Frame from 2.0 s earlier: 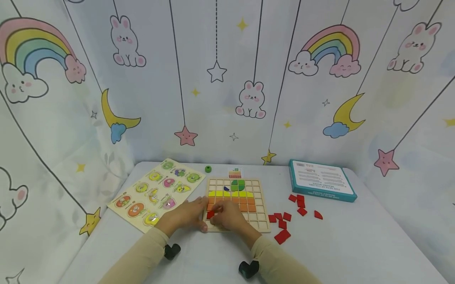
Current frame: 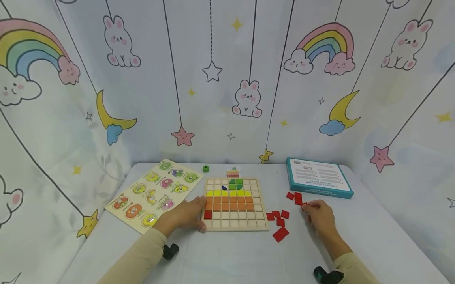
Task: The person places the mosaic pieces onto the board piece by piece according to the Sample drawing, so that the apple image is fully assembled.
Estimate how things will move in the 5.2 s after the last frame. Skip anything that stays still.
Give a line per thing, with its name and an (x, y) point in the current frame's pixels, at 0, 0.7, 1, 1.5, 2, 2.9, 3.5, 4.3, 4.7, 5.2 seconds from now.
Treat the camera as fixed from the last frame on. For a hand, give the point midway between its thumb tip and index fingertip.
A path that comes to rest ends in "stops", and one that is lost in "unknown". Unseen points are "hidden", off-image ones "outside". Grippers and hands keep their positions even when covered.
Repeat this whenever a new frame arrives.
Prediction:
red square mosaic tile: (304, 207) (283, 186) (260, 185) (220, 211) (217, 215) stops
red square mosaic tile: (299, 201) (299, 201) (299, 201) (299, 201) (299, 201) (299, 201) (299, 205) (289, 191) (268, 191) (230, 209)
right hand: (307, 205) (287, 186) (263, 186) (221, 213) (224, 212) (304, 201) (302, 206) (293, 190) (271, 190) (232, 209)

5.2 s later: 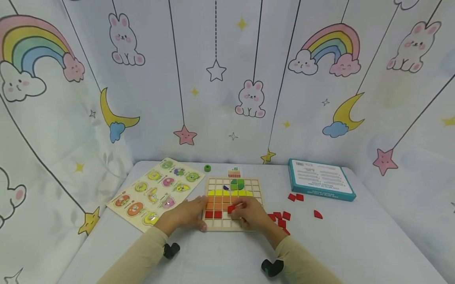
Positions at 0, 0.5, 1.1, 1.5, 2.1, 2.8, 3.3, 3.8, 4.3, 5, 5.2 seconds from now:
red square mosaic tile: (300, 197) (300, 197) (300, 197) (300, 196) (303, 200) (293, 184) (264, 193) (235, 213) stops
right hand: (233, 209) (229, 214) (305, 196) (303, 198) (305, 202) (296, 184) (267, 192) (236, 216) (263, 196) (298, 194) (296, 197)

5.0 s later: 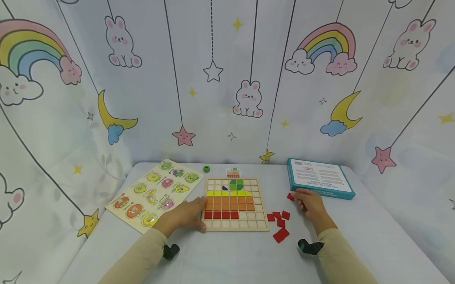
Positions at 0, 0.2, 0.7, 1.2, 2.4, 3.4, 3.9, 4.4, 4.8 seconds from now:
red square mosaic tile: (291, 196) (291, 196) (292, 193) (294, 183) (242, 213) stops
red square mosaic tile: (286, 215) (286, 215) (286, 215) (286, 215) (286, 215) (286, 215) (285, 214) (289, 207) (285, 201)
right hand: (296, 193) (295, 195) (296, 194) (298, 183) (244, 215) (294, 207) (289, 217) (293, 204) (289, 200)

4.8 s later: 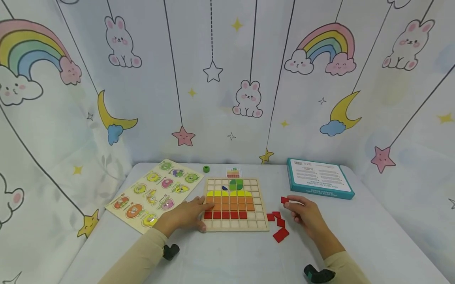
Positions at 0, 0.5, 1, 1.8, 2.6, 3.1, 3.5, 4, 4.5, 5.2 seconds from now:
red square mosaic tile: (284, 200) (262, 204) (251, 214) stops
red quarter-circle mosaic tile: (317, 213) (317, 213) (317, 213) hidden (316, 212) (316, 212) (310, 203) (285, 196) (230, 202) (209, 223)
right hand: (289, 199) (265, 204) (254, 215) (303, 206) (319, 213) (317, 209) (313, 200) (288, 194) (233, 202) (210, 224)

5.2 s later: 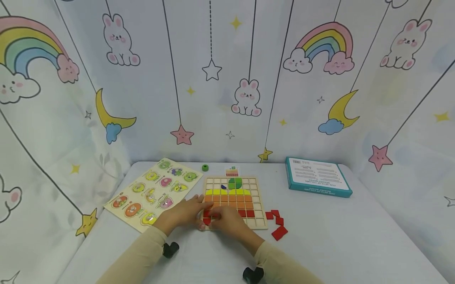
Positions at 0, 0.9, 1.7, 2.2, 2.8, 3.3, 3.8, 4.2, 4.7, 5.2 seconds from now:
red square mosaic tile: (279, 221) (279, 221) (280, 222) (287, 211) (243, 203) (216, 222) stops
right hand: (209, 223) (291, 208) (285, 222) (289, 210) (244, 203) (217, 223) (241, 209) (289, 213) (282, 231) (289, 224)

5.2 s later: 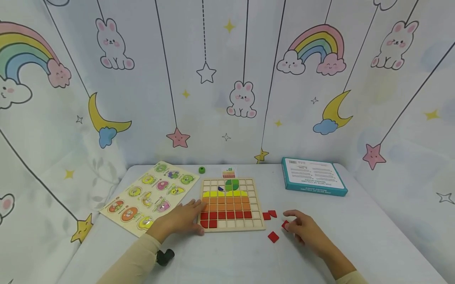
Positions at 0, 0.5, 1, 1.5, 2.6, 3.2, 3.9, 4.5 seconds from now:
red square mosaic tile: (286, 225) (271, 211) (244, 206) (224, 222) stops
red square mosaic tile: (267, 216) (267, 216) (267, 216) (267, 216) (267, 216) (267, 216) (281, 205) (269, 192)
right hand: (285, 224) (273, 210) (247, 206) (224, 223) (269, 210) (269, 219) (285, 202) (271, 193)

